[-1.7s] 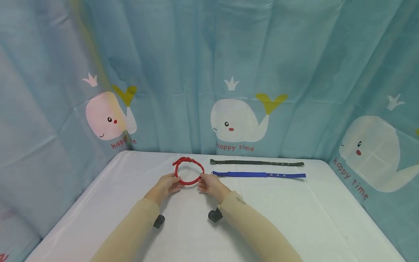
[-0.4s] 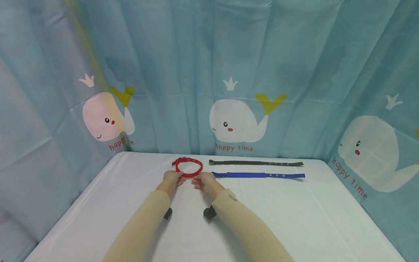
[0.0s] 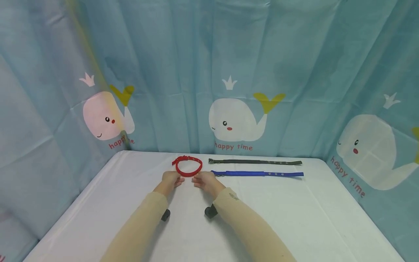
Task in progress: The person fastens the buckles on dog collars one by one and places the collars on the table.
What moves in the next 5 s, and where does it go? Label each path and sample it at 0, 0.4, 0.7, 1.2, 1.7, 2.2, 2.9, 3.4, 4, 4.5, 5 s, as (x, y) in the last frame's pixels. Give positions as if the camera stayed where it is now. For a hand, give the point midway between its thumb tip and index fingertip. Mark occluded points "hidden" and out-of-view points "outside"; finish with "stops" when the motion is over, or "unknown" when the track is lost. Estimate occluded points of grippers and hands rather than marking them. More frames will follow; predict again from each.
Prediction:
left hand: (173, 176) (173, 178) (173, 179) (176, 184) (182, 186) (190, 187) (197, 185) (199, 181) (201, 176) (204, 173) (212, 176)
right hand: (192, 175) (202, 177) (216, 177) (232, 182) (245, 183) (257, 185) (273, 184) (288, 183) (300, 178) (299, 173) (290, 169)

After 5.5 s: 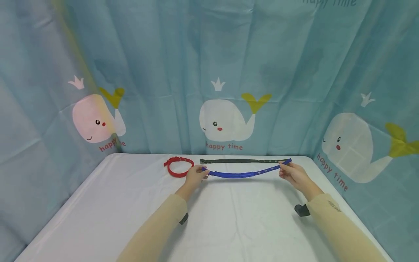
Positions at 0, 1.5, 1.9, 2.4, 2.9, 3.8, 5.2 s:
blue dog collar: (243, 175) (230, 203) (225, 200) (224, 201) (223, 203) (221, 206) (215, 215)
left hand: (203, 170) (199, 177) (197, 177) (201, 178) (205, 181) (212, 189) (222, 194)
right hand: (277, 164) (252, 168) (243, 172) (235, 179) (229, 184) (223, 189) (215, 182)

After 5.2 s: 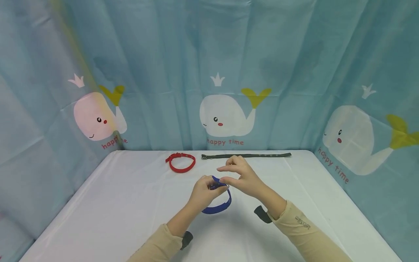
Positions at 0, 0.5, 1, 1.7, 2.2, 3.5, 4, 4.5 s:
blue dog collar: (216, 209) (214, 210) (212, 211) (212, 208) (212, 209) (204, 206) (203, 214) (203, 219)
left hand: (222, 188) (221, 192) (220, 190) (218, 190) (211, 185) (210, 190) stops
right hand: (215, 177) (212, 181) (219, 168) (219, 170) (226, 166) (217, 190) (217, 190) (215, 193)

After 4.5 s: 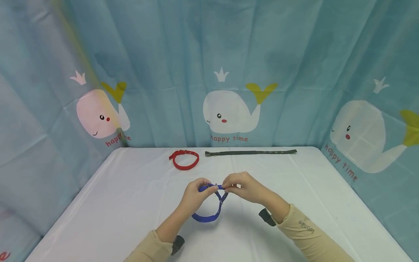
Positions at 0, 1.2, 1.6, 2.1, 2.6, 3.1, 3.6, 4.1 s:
blue dog collar: (208, 218) (210, 208) (213, 212) (212, 210) (211, 206) (211, 207) (210, 204) (210, 201)
right hand: (219, 192) (208, 186) (214, 171) (221, 164) (222, 164) (223, 165) (218, 174) (216, 178)

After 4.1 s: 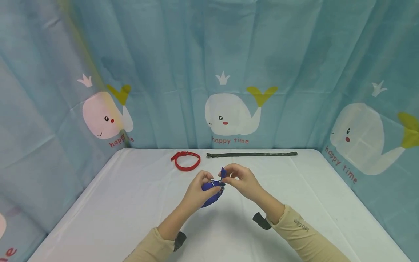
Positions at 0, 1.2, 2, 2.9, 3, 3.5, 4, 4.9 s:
blue dog collar: (211, 200) (205, 196) (202, 203) (196, 208) (195, 207) (191, 201) (188, 195) (181, 193)
left hand: (212, 185) (211, 183) (208, 185) (192, 180) (189, 179) (179, 181) (174, 184) (166, 185)
right hand: (217, 178) (219, 183) (215, 184) (211, 193) (209, 197) (205, 187) (201, 184) (192, 185)

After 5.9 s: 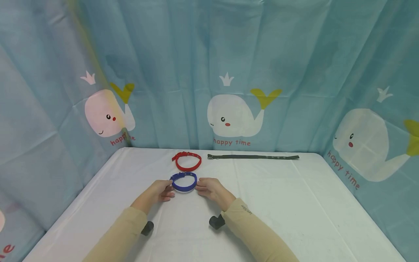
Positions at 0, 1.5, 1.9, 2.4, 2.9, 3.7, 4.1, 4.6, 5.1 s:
dark green dog collar: (253, 156) (253, 156) (253, 156) (253, 156) (253, 156) (253, 156) (254, 156) (256, 158) (258, 166)
left hand: (166, 185) (160, 182) (170, 176) (187, 170) (199, 166) (205, 158) (205, 157) (213, 163) (210, 170)
right hand: (194, 183) (227, 182) (255, 179) (281, 174) (294, 168) (302, 158) (300, 156) (291, 153) (299, 155)

